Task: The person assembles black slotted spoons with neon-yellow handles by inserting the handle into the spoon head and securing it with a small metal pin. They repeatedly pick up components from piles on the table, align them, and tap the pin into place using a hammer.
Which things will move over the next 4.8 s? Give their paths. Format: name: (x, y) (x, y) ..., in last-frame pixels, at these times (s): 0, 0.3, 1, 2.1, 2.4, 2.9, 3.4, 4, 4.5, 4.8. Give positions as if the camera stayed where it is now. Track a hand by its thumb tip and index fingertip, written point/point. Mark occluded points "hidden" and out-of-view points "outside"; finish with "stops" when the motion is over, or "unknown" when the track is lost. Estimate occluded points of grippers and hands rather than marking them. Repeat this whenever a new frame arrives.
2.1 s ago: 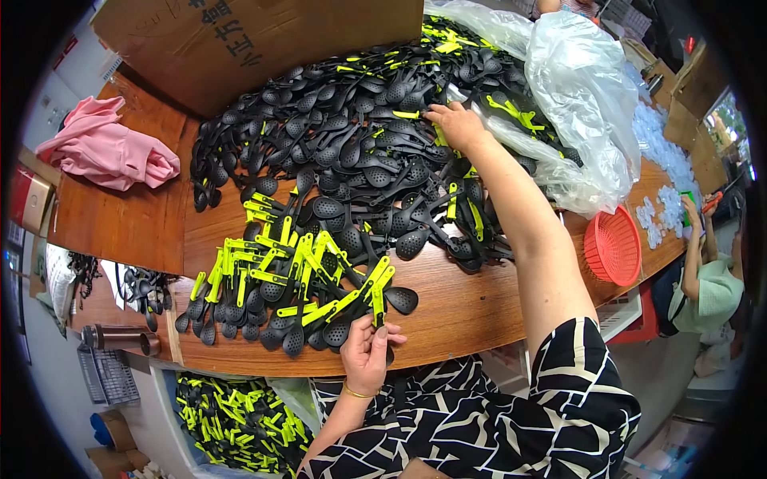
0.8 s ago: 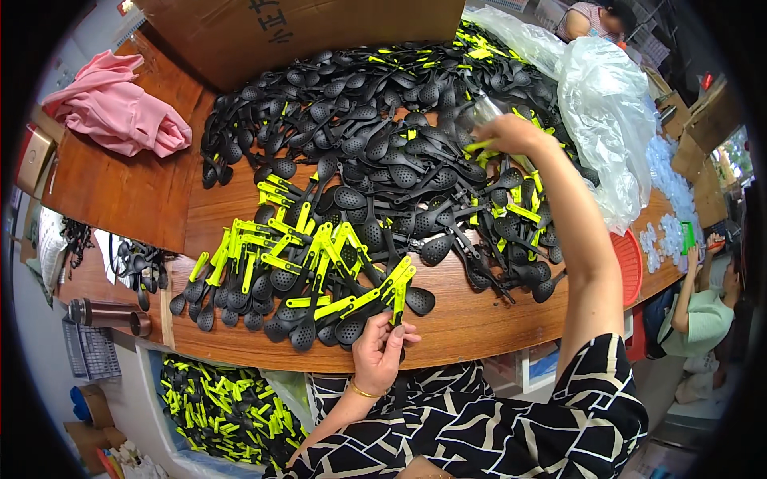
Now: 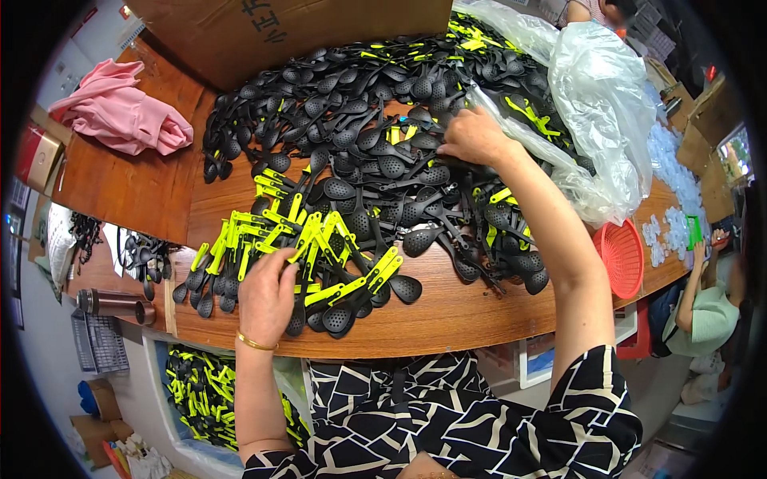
bunch of neon-yellow handles: (400, 134) (400, 134) (415, 138) (439, 144) (403, 118) (490, 290) (468, 291) stops
bunch of black spoon heads: hidden hidden hidden hidden hidden (431, 215) (449, 198) (449, 188) (460, 186) (446, 161)
left hand: (291, 267)/(290, 254) (380, 166)/(382, 154) (410, 144)/(399, 139) (442, 160)/(429, 145) (418, 118)/(416, 124) (479, 306)/(475, 293) (468, 255)/(472, 225) (476, 236)/(484, 182) (454, 239)/(485, 173) (444, 170)/(462, 147)
right hand: (444, 150)/(454, 144) (424, 130)/(409, 127) (436, 134)/(421, 127) (458, 160)/(456, 147) (460, 156)/(459, 148) (446, 126)/(444, 124) (495, 103)/(492, 97) (442, 116)/(435, 123) (497, 217)/(494, 169) (456, 170)/(467, 148)

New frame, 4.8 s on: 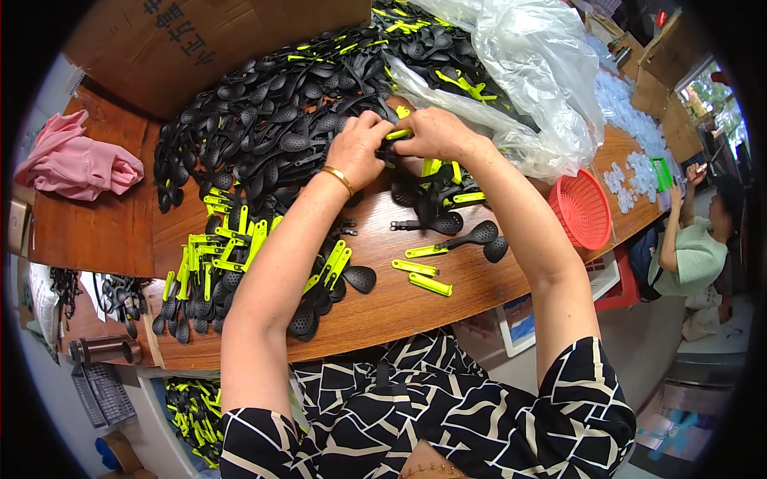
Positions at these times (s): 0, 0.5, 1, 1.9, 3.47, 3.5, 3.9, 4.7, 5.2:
black slotted spoon head: hidden hidden hidden (364, 237) (364, 237) (364, 237) (366, 273) (370, 333) (374, 323)
bunch of black spoon heads: (381, 146) (279, 122) (287, 132) hidden hidden hidden hidden hidden hidden
left hand: (380, 155)/(393, 129) (286, 108)/(266, 103) (356, 168)/(360, 156) (359, 186)/(358, 168) (367, 179)/(374, 159) (380, 199)/(387, 181) (400, 246)/(410, 231) (374, 267)/(390, 260) (390, 293)/(392, 276)
right hand: (391, 153)/(400, 130) (414, 125)/(397, 118) (435, 153)/(427, 147) (381, 157)/(383, 153) (425, 203)/(418, 204) (433, 206)/(425, 207) (442, 270)/(438, 264) (425, 261)/(414, 249) (443, 268)/(443, 257)

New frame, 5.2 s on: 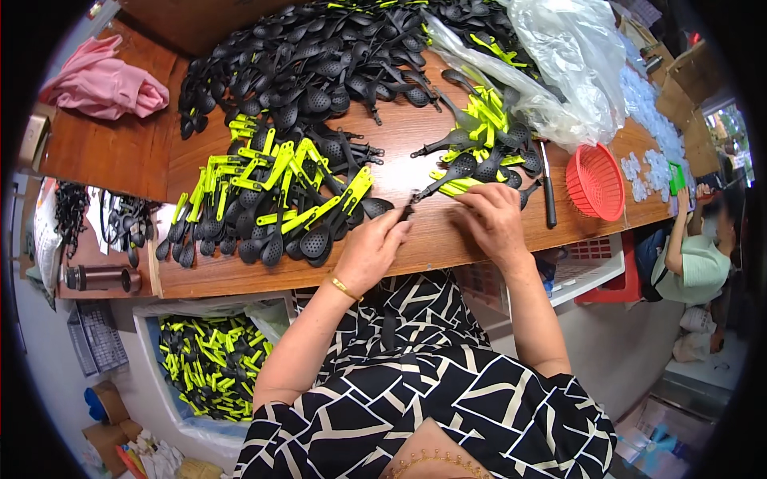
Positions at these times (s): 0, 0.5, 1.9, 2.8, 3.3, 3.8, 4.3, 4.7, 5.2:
black slotted spoon head: (404, 216) (397, 265) (413, 206) (433, 228) (415, 235) (400, 244) (389, 250) (389, 237) (399, 237)
neon-yellow handle piece: (455, 189) (457, 198) (458, 200) (451, 184) (438, 188) (433, 206) (435, 204) (455, 215) (449, 235)
left hand: (407, 226)/(410, 212) (428, 246)/(434, 233) (394, 217)/(389, 199) (418, 226)/(421, 210) (409, 229)/(412, 210) (405, 233)/(408, 210) (394, 239)/(394, 223) stops
right hand: (462, 211)/(463, 199) (476, 205)/(474, 191) (467, 175)/(466, 169) (459, 173)/(448, 165) (446, 195)/(437, 184) (438, 211)/(437, 200) (439, 210)/(438, 200) (463, 219)/(463, 210) (468, 199)/(466, 190)

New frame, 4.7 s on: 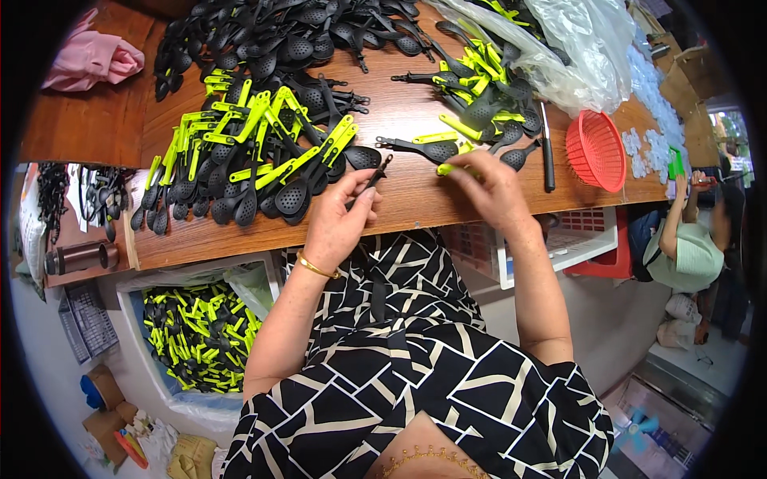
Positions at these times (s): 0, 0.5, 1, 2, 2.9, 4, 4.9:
black slotted spoon head: (370, 183) (375, 185) (384, 188) (396, 208) (387, 201) (383, 222) (377, 225)
neon-yellow handle piece: (446, 170) (438, 192) stops
neon-yellow handle piece: (460, 127) (460, 127) (451, 129) (425, 174) (421, 179) (423, 198) (412, 204)
left hand: (373, 191)/(375, 174) (377, 192)/(379, 175) (386, 195)/(388, 178) (396, 216)/(404, 196) (389, 211)/(397, 187) (383, 234)/(393, 207) (379, 236)/(386, 211)
right hand: (454, 174)/(454, 165) (461, 153)/(459, 143) (468, 128)/(467, 120) (416, 184)/(416, 170) (420, 178)/(417, 163) (407, 205)/(414, 185) (401, 209)/(404, 188)

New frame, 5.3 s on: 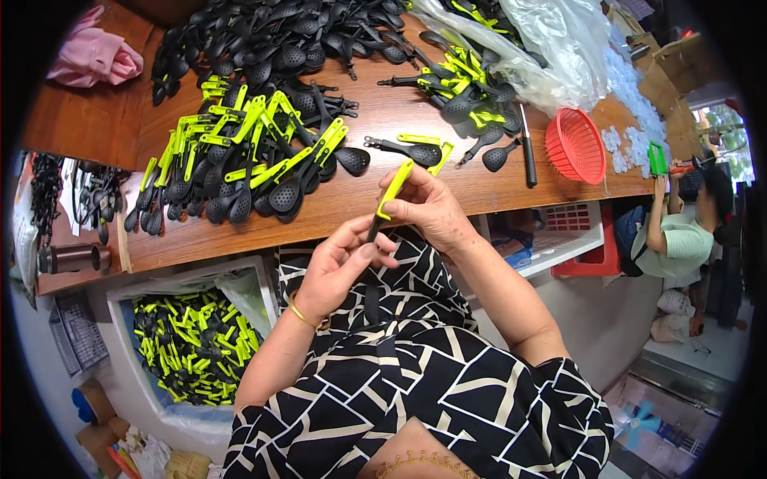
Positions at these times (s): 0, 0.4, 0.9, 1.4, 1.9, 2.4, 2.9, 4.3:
black slotted spoon head: (373, 232) (361, 254) (358, 248) (360, 250) (361, 261) (372, 227) (358, 237) (350, 263)
neon-yellow handle piece: hidden (423, 189) (423, 189) (423, 189) (417, 189) (381, 217) (378, 203) (366, 252)
neon-yellow handle piece: (394, 189) (366, 225) (353, 214) (365, 212) (356, 195) (380, 192) (376, 201) (366, 249)
left hand: (369, 243)/(384, 221) (362, 256)/(361, 250) (361, 241)/(369, 244) (362, 248)/(365, 233) (364, 227)/(365, 214) (376, 230)/(377, 211) (373, 229)/(373, 221) (368, 264)/(364, 247)
right hand: (383, 212)/(380, 193) (361, 243)/(349, 201) (351, 230)/(343, 184) (360, 227)/(354, 199) (425, 192)/(425, 184) (397, 218)/(388, 204) (380, 211)/(380, 185) (379, 256)/(375, 244)

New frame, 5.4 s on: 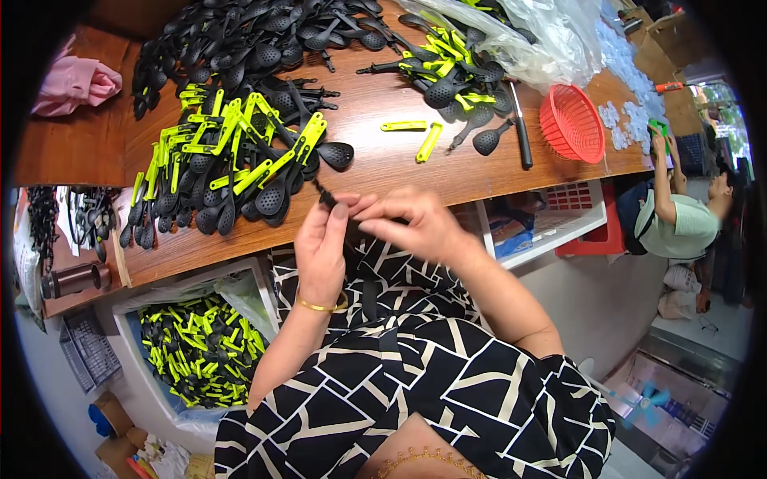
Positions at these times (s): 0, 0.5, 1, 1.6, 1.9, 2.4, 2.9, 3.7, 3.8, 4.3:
black slotted spoon head: (337, 208) (361, 206) (368, 190) (370, 206) (368, 264) (359, 255) (358, 273) (355, 239) stops
neon-yellow handle piece: (404, 126) (404, 126) (387, 146) (382, 168) (370, 221) (348, 205) (356, 216) (355, 172) stops
neon-yellow handle piece: (428, 143) (437, 144) (444, 137) stops
left hand: (340, 207)/(353, 191) (366, 203)/(373, 191) (369, 196)/(378, 187) (375, 210)/(382, 196) (363, 256)/(387, 249) (359, 236)/(364, 232) (361, 247)/(361, 235) (359, 203)/(362, 190) stops
right hand: (368, 230)/(365, 222) (432, 148)/(428, 135) (382, 164)/(385, 126) (377, 184)/(378, 167) (373, 245)/(350, 212) (354, 223)/(343, 181) (373, 166)/(366, 149) (435, 58)/(437, 56) (431, 69)/(432, 66) (397, 72)/(390, 65)

